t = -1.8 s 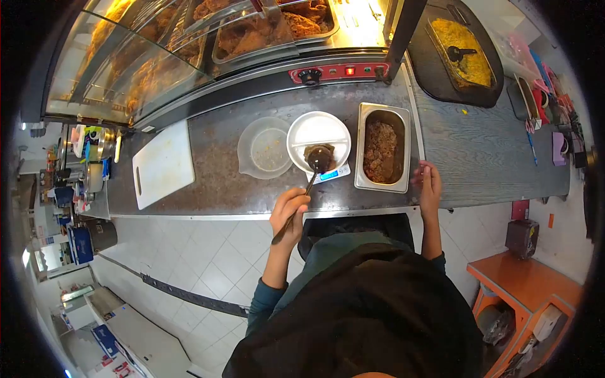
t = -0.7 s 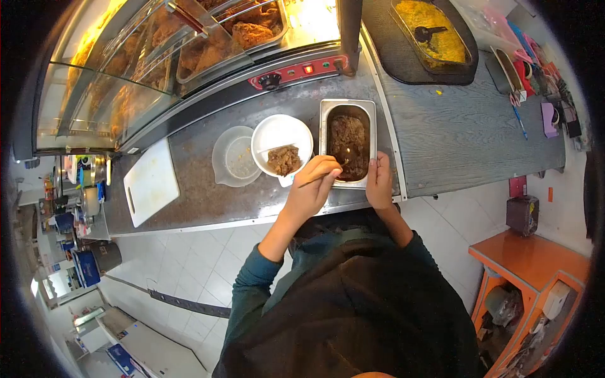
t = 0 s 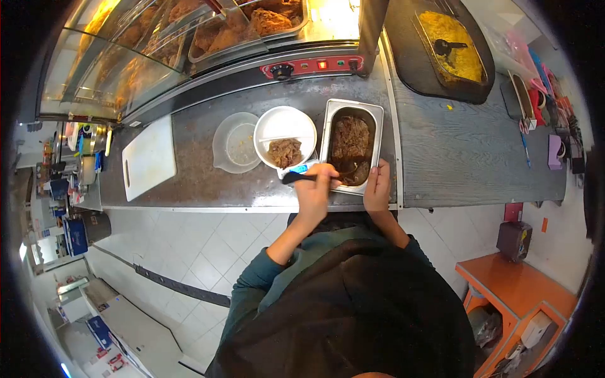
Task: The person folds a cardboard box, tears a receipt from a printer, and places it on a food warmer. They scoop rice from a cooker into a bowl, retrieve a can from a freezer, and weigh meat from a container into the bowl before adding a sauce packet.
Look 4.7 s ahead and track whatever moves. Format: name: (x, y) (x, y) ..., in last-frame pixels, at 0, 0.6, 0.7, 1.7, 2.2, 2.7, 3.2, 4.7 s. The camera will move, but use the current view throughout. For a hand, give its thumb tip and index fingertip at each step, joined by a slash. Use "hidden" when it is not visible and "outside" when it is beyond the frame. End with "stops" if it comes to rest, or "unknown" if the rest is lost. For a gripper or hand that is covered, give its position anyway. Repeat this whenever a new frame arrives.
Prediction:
black serving spoon: (321, 178) (332, 178) (325, 176) (280, 151) (240, 178) (238, 178) (273, 158) (315, 16)
steel pan of meat: (351, 146) (348, 139) (350, 137) (351, 144) (351, 144) (351, 144) (352, 144) (324, 6)
left hand: (324, 168)/(333, 176) (343, 173)/(347, 171) (338, 172)/(341, 171) (250, 155)/(262, 153) (226, 187)/(237, 181) (226, 182)/(238, 178) (259, 153)/(275, 154) (211, 138)/(210, 132)
right hand: (374, 167)/(374, 160) (375, 161)/(371, 153) (376, 161)/(373, 153) (374, 164)/(372, 156) (375, 164)/(373, 157) (371, 163)/(372, 156) (370, 164)/(371, 158) (338, 7)/(360, 5)

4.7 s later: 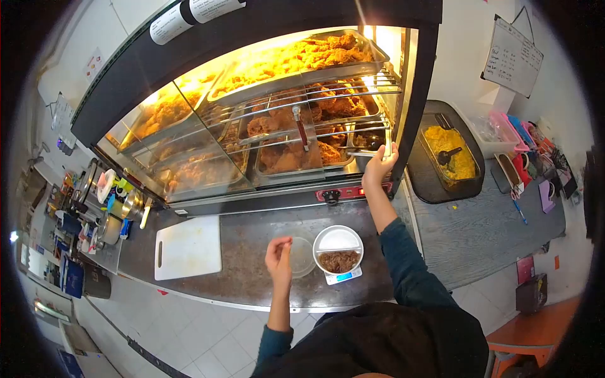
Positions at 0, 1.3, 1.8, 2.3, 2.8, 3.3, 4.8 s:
white divided paper bowl: (337, 249) (337, 249) (337, 249) (337, 249) (364, 229) (453, 214) (454, 212)
paper receipt: (216, 8) (216, 8) (344, 173) (419, 258) (455, 234) (457, 242) (458, 242)
left hand: (288, 245)/(287, 239) (289, 67)/(263, 63) (334, 182)/(335, 167) (312, 242)/(306, 234) (344, 227)/(340, 230) (441, 211)/(439, 213) (422, 220)/(420, 216)
right hand: (380, 147)/(393, 143) (413, 236)/(411, 232) (400, 240)/(393, 229) (421, 259)/(428, 249) (461, 235)/(461, 228) (465, 237)/(465, 228) (488, 200)/(485, 198)

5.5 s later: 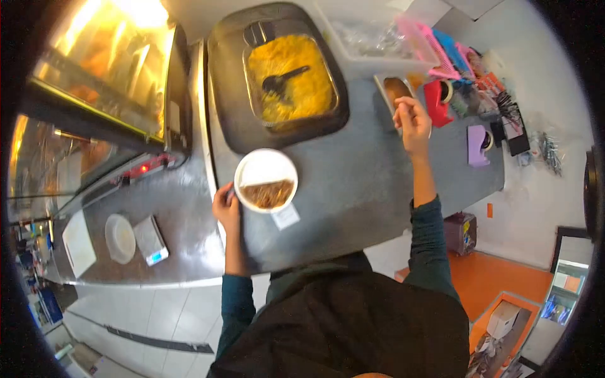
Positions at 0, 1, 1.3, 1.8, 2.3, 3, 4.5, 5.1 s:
small green sauce packet: hidden hidden (359, 10) (264, 171) (244, 191) hidden hidden hidden
left hand: (233, 196)/(229, 186) (230, 188)/(225, 188) (229, 192)/(225, 190) (223, 276)/(219, 273) (166, 331)/(162, 330) (118, 327)/(115, 325) (43, 265)/(42, 264) (42, 261)/(41, 259)
right hand: (401, 105)/(397, 103) (365, 30)/(368, 30) (362, 11)/(360, 8) (276, 166)/(277, 163) (259, 175)/(255, 161) (64, 304)/(63, 305) (29, 211)/(26, 202) unknown

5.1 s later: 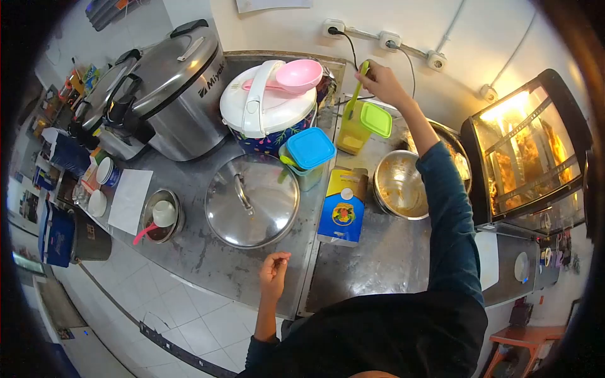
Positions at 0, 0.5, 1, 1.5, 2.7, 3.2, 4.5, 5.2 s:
green square lid: (375, 119) (375, 119) (375, 119) (386, 134) (369, 118) (369, 118) (369, 118) hidden
small lime green spoon: (357, 90) (352, 112) (346, 114) (346, 114) (346, 114) (346, 114) hidden hidden
blue square lid: (310, 148) (310, 148) (310, 148) (310, 148) (339, 211) (322, 203) (322, 203) hidden
lime green tongs: (289, 162) (289, 162) (289, 162) (289, 162) (291, 154) (265, 163) (506, 360) (543, 319)
silver foil pouch: (326, 88) (326, 88) (326, 88) (326, 88) (326, 88) (326, 88) (484, 365) (536, 329)
left hand: (286, 261)/(287, 256) (306, 254)/(309, 249) (277, 266)/(278, 261) (293, 252)/(294, 248) (289, 144)/(286, 140) (234, 169)/(241, 168) (503, 371)/(505, 367) (543, 331)/(542, 329)
right hand: (356, 76)/(363, 75) (348, 123)/(351, 111) (377, 125)/(373, 116) (390, 131)/(388, 122) (351, 209)/(356, 198) (333, 68)/(336, 65) (508, 369)/(504, 365) (548, 334)/(546, 331)

